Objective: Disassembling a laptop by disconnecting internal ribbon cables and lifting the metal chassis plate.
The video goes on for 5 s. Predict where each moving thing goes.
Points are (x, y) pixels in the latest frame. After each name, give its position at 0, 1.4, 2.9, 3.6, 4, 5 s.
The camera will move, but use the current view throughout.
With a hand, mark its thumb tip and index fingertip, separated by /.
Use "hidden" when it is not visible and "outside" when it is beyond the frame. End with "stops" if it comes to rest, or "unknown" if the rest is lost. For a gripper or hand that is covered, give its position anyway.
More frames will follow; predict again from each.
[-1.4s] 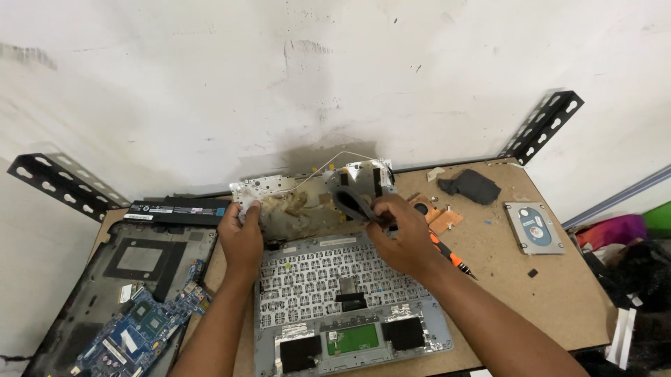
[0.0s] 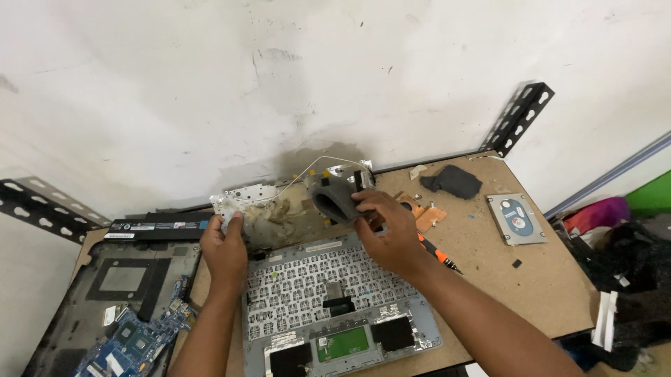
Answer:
folded dark gray cloth: (338, 201) (347, 207) (353, 213) (356, 210) stops
right hand: (358, 213)/(357, 210) (355, 222)/(349, 211) (346, 221)/(362, 230) (351, 212)/(357, 228) (353, 214)/(358, 231) (354, 218)/(355, 213)

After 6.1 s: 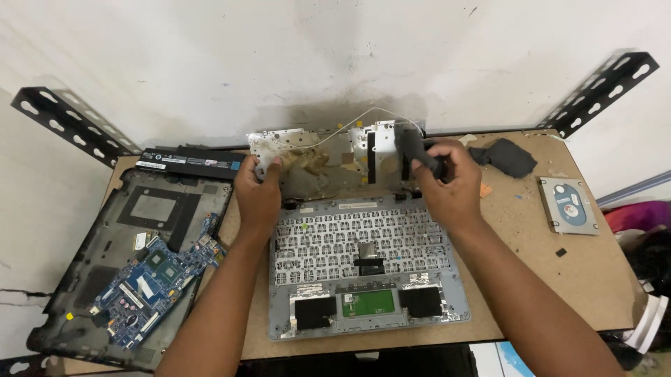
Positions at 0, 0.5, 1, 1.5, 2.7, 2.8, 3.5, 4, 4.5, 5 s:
folded dark gray cloth: (417, 150) (431, 151) (430, 156) (401, 159) (402, 154) (399, 155) (399, 158) (425, 147) (429, 170) (433, 173)
right hand: (421, 166)/(428, 164) (437, 158)/(443, 153) (438, 168)/(442, 150) (419, 173)/(410, 160) (406, 162)/(410, 153) (404, 166)/(403, 156) (417, 169)/(403, 157) (445, 150)/(435, 142) (446, 163)/(428, 161) (437, 150)/(434, 150)

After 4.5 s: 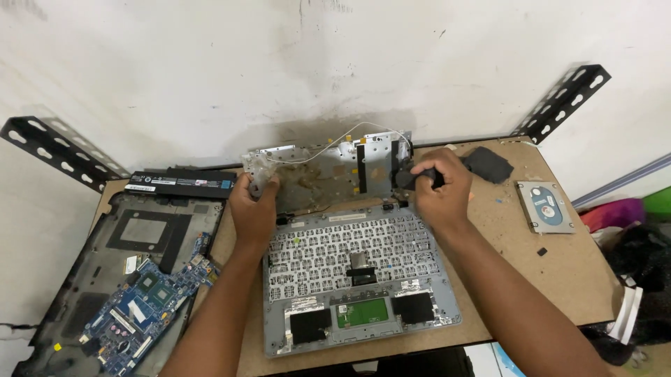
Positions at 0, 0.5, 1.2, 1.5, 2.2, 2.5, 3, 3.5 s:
right hand: (428, 172)/(411, 171) (419, 160)/(416, 161) (416, 157)/(413, 154) (417, 154)/(414, 150) (417, 157)/(412, 155) stops

